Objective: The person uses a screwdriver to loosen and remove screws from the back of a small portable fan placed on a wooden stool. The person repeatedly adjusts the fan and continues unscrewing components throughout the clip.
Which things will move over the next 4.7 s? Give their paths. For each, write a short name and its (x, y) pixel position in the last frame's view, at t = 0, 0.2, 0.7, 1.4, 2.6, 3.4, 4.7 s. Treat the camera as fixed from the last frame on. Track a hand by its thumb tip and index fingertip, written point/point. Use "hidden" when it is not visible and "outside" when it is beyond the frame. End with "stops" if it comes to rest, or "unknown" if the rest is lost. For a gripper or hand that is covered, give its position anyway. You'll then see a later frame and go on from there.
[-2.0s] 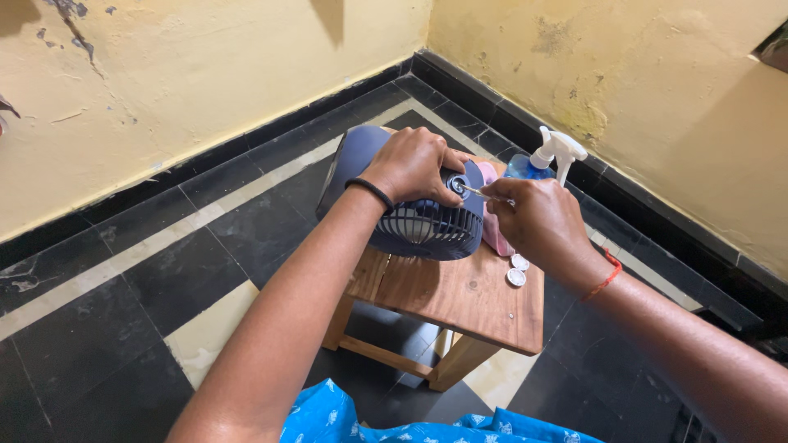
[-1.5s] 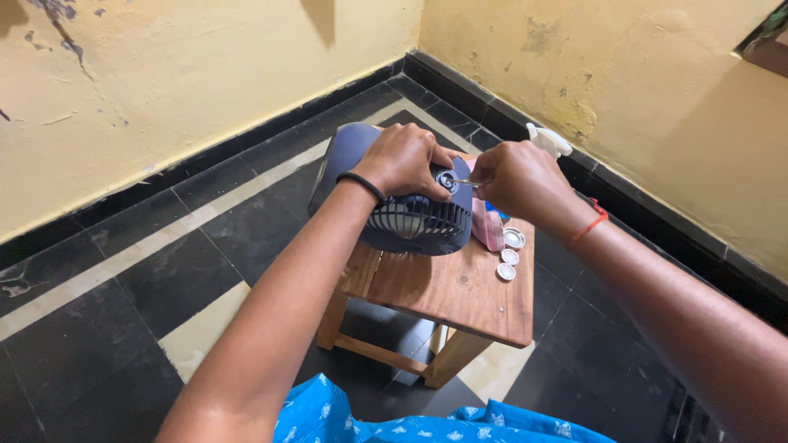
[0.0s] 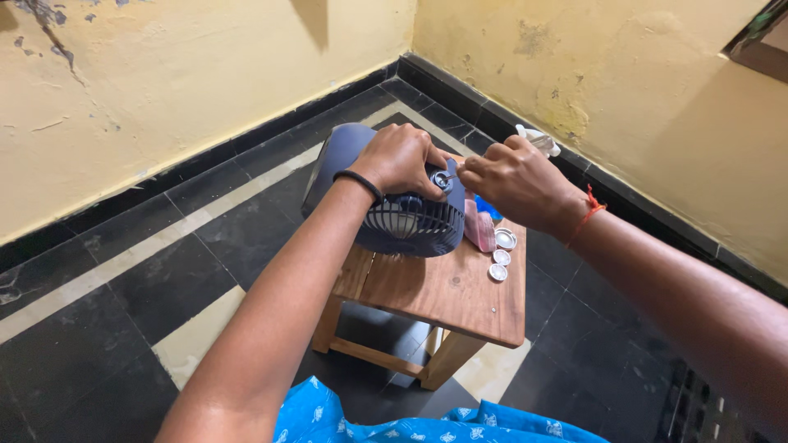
clear-handled screwdriver: (499, 162) (500, 167) (490, 191) (489, 189) (495, 163) (494, 186) (496, 165)
right hand: (475, 187)/(462, 173) (481, 191)/(465, 173) (477, 194)/(469, 188) (474, 194)/(469, 185) (477, 180)/(460, 174) (478, 194)/(473, 180) (472, 182)/(459, 178)

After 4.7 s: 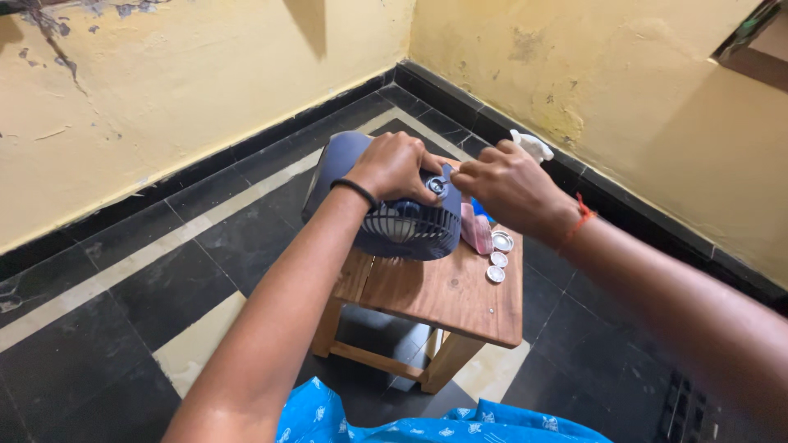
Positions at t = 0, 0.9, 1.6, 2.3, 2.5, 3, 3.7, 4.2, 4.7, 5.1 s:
small dark blue portable fan: (384, 204) (394, 200) (407, 223) (413, 226) (415, 223) (417, 216) (405, 206) (404, 206) (408, 207) (412, 207)
clear-handled screwdriver: (490, 167) (460, 195) (497, 216) (499, 218) (495, 226) (486, 225) (489, 198) (483, 202) (486, 206) (501, 211)
left hand: (434, 205)/(436, 170) (419, 213)/(421, 176) (345, 162)/(364, 165) (358, 174)/(369, 178) (396, 162)/(400, 171) (458, 253)/(429, 151) (431, 226)/(441, 158) (433, 227)/(444, 161) (442, 235)/(453, 165) (451, 235)/(466, 177)
right hand: (467, 185)/(454, 181) (453, 196)/(449, 187) (487, 192)/(471, 181) (473, 195)/(480, 178) (479, 193)/(481, 188) (475, 191)/(476, 187) (478, 196)/(474, 187) (471, 200)/(465, 190) (479, 204)/(472, 195) (488, 208)/(486, 201)

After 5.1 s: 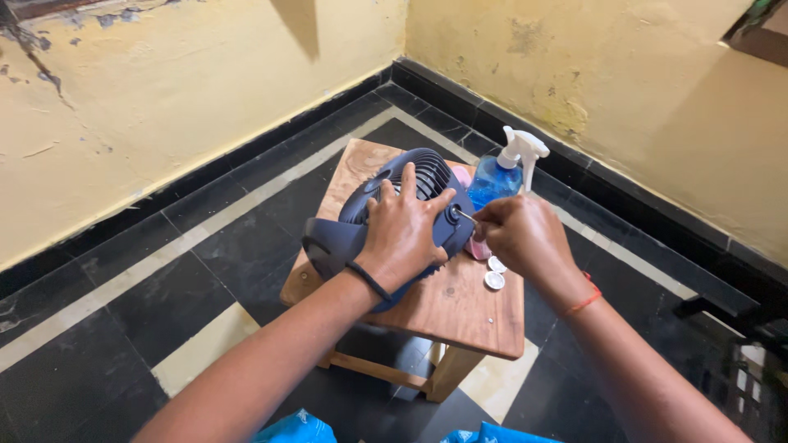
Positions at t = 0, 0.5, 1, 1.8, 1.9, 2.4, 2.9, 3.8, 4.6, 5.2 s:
clear-handled screwdriver: (495, 229) (517, 212) (516, 203) (496, 222) (499, 213) (515, 207) (493, 231) (493, 230) (509, 185) (489, 230)
left hand: (440, 258)/(454, 194) (439, 254)/(455, 189) (434, 255)/(456, 193) (432, 255)/(454, 192) (430, 254)/(454, 193) (428, 251)/(454, 190) (429, 247)/(453, 188) (428, 249)/(454, 188) (423, 247)/(453, 189) (423, 242)/(452, 186)
right hand: (480, 226)/(479, 218) (496, 219)/(474, 204) (490, 225)/(475, 199) (478, 219)/(479, 219) (482, 213)/(479, 210) (485, 227)/(469, 203) (477, 226)/(473, 216) (476, 226)/(474, 215) (481, 216)/(486, 210) (468, 224)/(465, 218)

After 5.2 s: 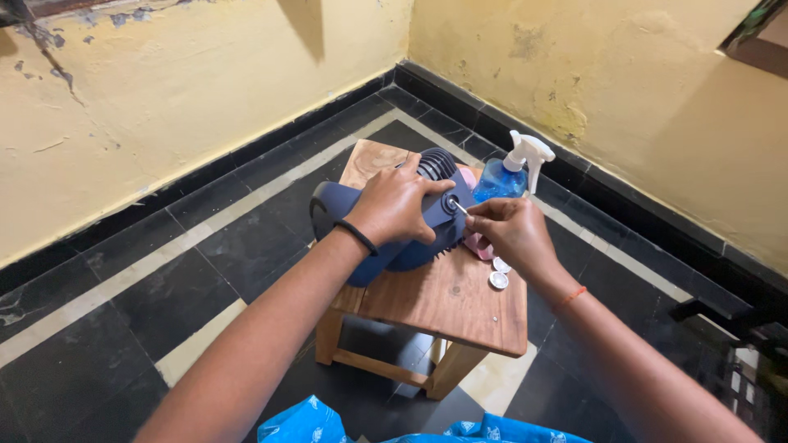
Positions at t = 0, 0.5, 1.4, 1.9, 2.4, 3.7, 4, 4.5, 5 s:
clear-handled screwdriver: (488, 228) (493, 213) (513, 205) (487, 230) (486, 228) (514, 211) (505, 178) (488, 222) (488, 224)
right hand: (468, 222)/(465, 216) (477, 215)/(475, 212) (481, 219)/(468, 205) (473, 223)/(471, 221) (471, 220)/(470, 221) (483, 214)/(478, 212) (481, 209)/(490, 205) (470, 217)/(470, 214) (472, 216)/(471, 216)

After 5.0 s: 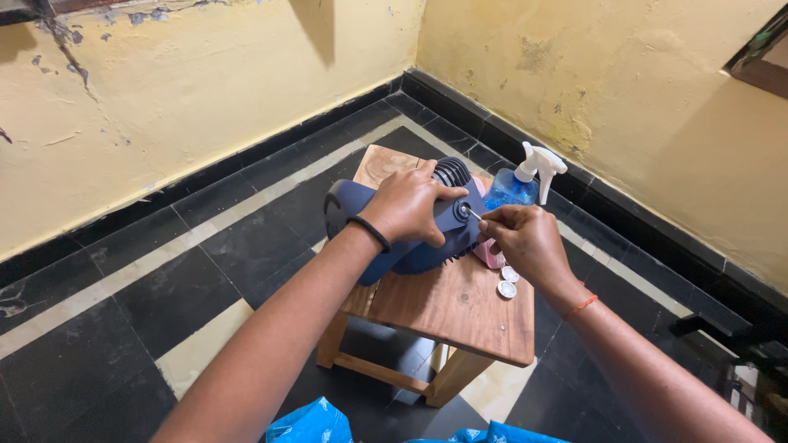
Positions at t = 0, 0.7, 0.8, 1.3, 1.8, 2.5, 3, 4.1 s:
clear-handled screwdriver: (497, 231) (505, 222) (505, 222) (523, 206) (514, 191) (496, 231) (494, 227) (515, 200)
right hand: (482, 223)/(480, 223) (484, 218)/(486, 217) (484, 220)/(487, 216) (498, 225)/(489, 216) (490, 218)/(496, 211) (478, 220)/(476, 222) (479, 219)/(477, 221) (480, 215)/(478, 212)

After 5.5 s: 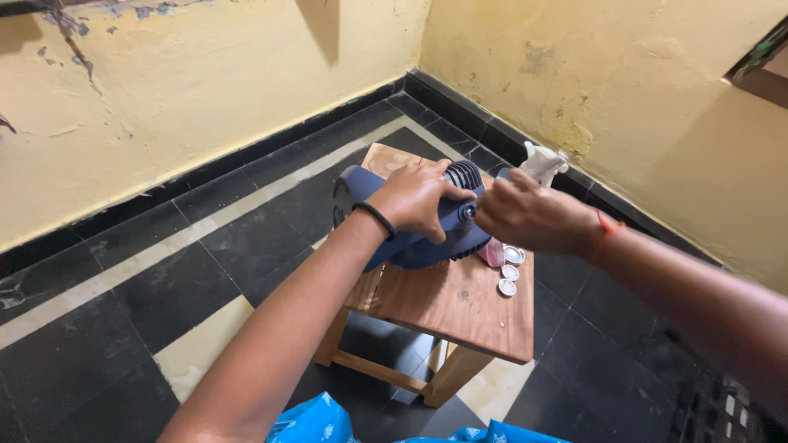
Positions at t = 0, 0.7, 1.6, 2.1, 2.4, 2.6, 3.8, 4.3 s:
clear-handled screwdriver: (517, 188) (507, 222) (492, 223) (491, 218) (492, 217) stops
left hand: (434, 241)/(471, 197) (437, 237)/(475, 194) (427, 227)/(462, 182) (428, 228)/(464, 184) (429, 228)/(464, 184) (429, 227)/(464, 185) stops
right hand: (498, 217)/(500, 213) (489, 217)/(490, 216) (475, 214)/(472, 214) (476, 208)/(476, 208) (480, 211)/(477, 206) (479, 212)/(479, 207) (480, 215)/(480, 216) (484, 216)/(484, 214)

